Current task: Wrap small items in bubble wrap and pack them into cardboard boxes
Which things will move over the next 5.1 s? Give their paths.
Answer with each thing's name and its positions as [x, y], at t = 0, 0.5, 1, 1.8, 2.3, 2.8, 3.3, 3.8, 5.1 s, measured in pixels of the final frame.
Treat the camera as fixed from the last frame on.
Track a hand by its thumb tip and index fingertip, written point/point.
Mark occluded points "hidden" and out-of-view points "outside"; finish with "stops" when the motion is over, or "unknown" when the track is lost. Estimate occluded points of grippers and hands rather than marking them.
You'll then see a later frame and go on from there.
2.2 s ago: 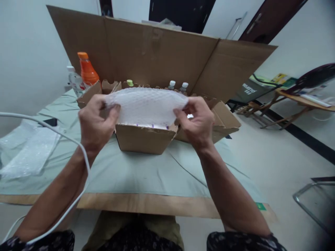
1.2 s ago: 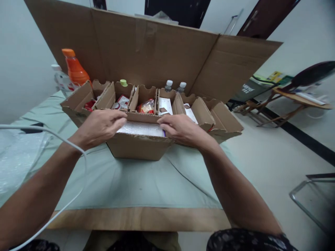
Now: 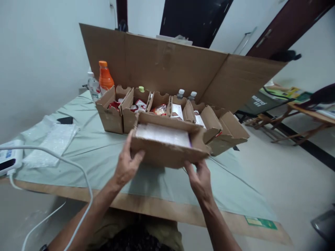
open cardboard box: [167, 143] [143, 150] [139, 152] [93, 124] [63, 107] [86, 108] [95, 107] stops
bubble wrap sheet: [163, 136] [141, 144] [140, 143] hidden hidden [90, 100] [92, 102] stops
left hand: [139, 150]/[131, 134] [124, 162]/[110, 146] [124, 166]/[120, 148] unknown
right hand: [181, 160]/[182, 154] [164, 159]/[165, 150] [163, 165]/[168, 151] [134, 158]/[135, 141] [137, 162]/[134, 152] [137, 162]/[134, 155] [137, 162]/[134, 156] [131, 169]/[129, 161] [184, 210]/[184, 194]

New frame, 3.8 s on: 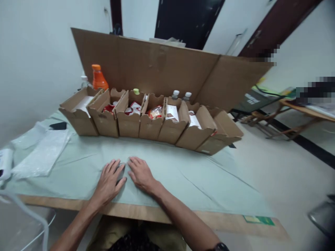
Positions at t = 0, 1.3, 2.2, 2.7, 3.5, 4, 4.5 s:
bubble wrap sheet: hidden hidden hidden hidden [209, 158] [155, 182] [149, 182]
right hand: [127, 173]/[125, 165] [181, 212]/[181, 195] [254, 149]/[245, 145] [215, 139]/[213, 138] [230, 151]/[230, 161] [170, 183]/[172, 162] [163, 171]/[161, 169]

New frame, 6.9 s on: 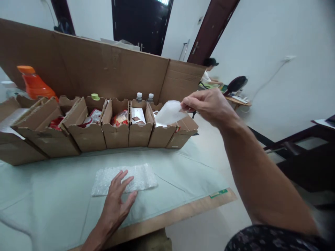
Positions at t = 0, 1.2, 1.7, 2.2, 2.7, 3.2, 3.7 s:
bubble wrap sheet: hidden outside outside outside outside [119, 196] [127, 170]
left hand: [132, 189]/[133, 179] [106, 237]/[112, 219] [87, 249]/[99, 211] [95, 238]/[106, 223] outside [90, 196]/[88, 197] [99, 167]/[100, 157]

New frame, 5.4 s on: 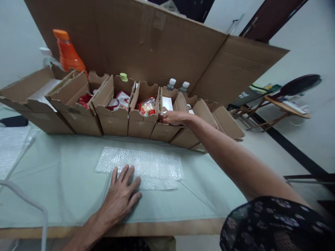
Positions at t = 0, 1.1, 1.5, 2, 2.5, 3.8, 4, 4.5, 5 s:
bubble wrap sheet: hidden [148, 199] hidden [143, 195] [145, 184] [139, 211] [139, 211] [139, 211] hidden
bubble wrap sheet: hidden hidden hidden hidden hidden [168, 121] [169, 185] [167, 242] [137, 177]
left hand: [137, 192]/[140, 180] [131, 194]/[129, 172] [124, 210]/[119, 163] [102, 193]/[104, 190] [116, 182]/[120, 169] [132, 190]/[137, 180] [124, 193]/[131, 181] [140, 223]/[141, 222] [110, 173]/[110, 163]

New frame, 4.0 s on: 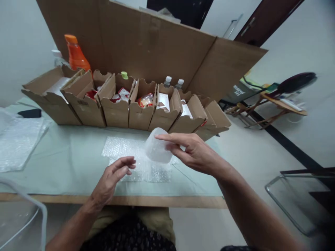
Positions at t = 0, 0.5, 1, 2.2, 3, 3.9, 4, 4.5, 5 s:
bubble wrap sheet: [159, 146] [157, 184] [137, 158] [138, 155] [138, 155] [138, 155] [138, 155] hidden hidden
bubble wrap sheet: hidden hidden hidden hidden [139, 169] [137, 215] [142, 199] [142, 154] [143, 154]
left hand: [126, 165]/[132, 159] [139, 185]/[140, 186] [114, 155]/[114, 148] [134, 166]/[137, 156] [114, 158]/[138, 160] unknown
right hand: [171, 144]/[156, 139] [178, 163]/[174, 167] [161, 152]/[160, 150] [111, 95]/[115, 94] [158, 163]/[148, 162] [169, 179]/[166, 173] [178, 174]/[175, 172] [168, 151]/[173, 143] [151, 162]/[150, 151]

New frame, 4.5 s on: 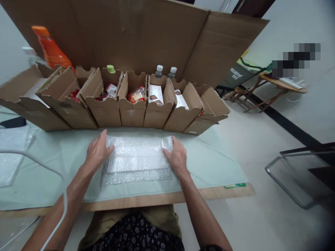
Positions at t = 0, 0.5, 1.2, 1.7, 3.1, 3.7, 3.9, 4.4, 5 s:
bubble wrap sheet: [139, 152] [140, 152] [134, 147] [134, 147] [134, 147] [134, 147] [134, 147] hidden hidden
bubble wrap sheet: hidden hidden [76, 81] [77, 78] [132, 210] [140, 168] [138, 166] [134, 161] [138, 161]
left hand: [111, 143]/[106, 129] [129, 165]/[131, 151] [132, 166]/[133, 150] [132, 168]/[133, 149] [117, 229]/[124, 224] [115, 166]/[114, 168] [114, 162]/[113, 163] [101, 158]/[97, 155] [115, 168]/[120, 157]
right hand: [165, 147]/[171, 137] [149, 159]/[147, 148] [79, 73]/[80, 77] [78, 70]/[77, 72] [144, 218]/[158, 170] [169, 162]/[174, 152] [167, 158]/[168, 154] [171, 154]/[172, 152] [161, 158]/[160, 154]

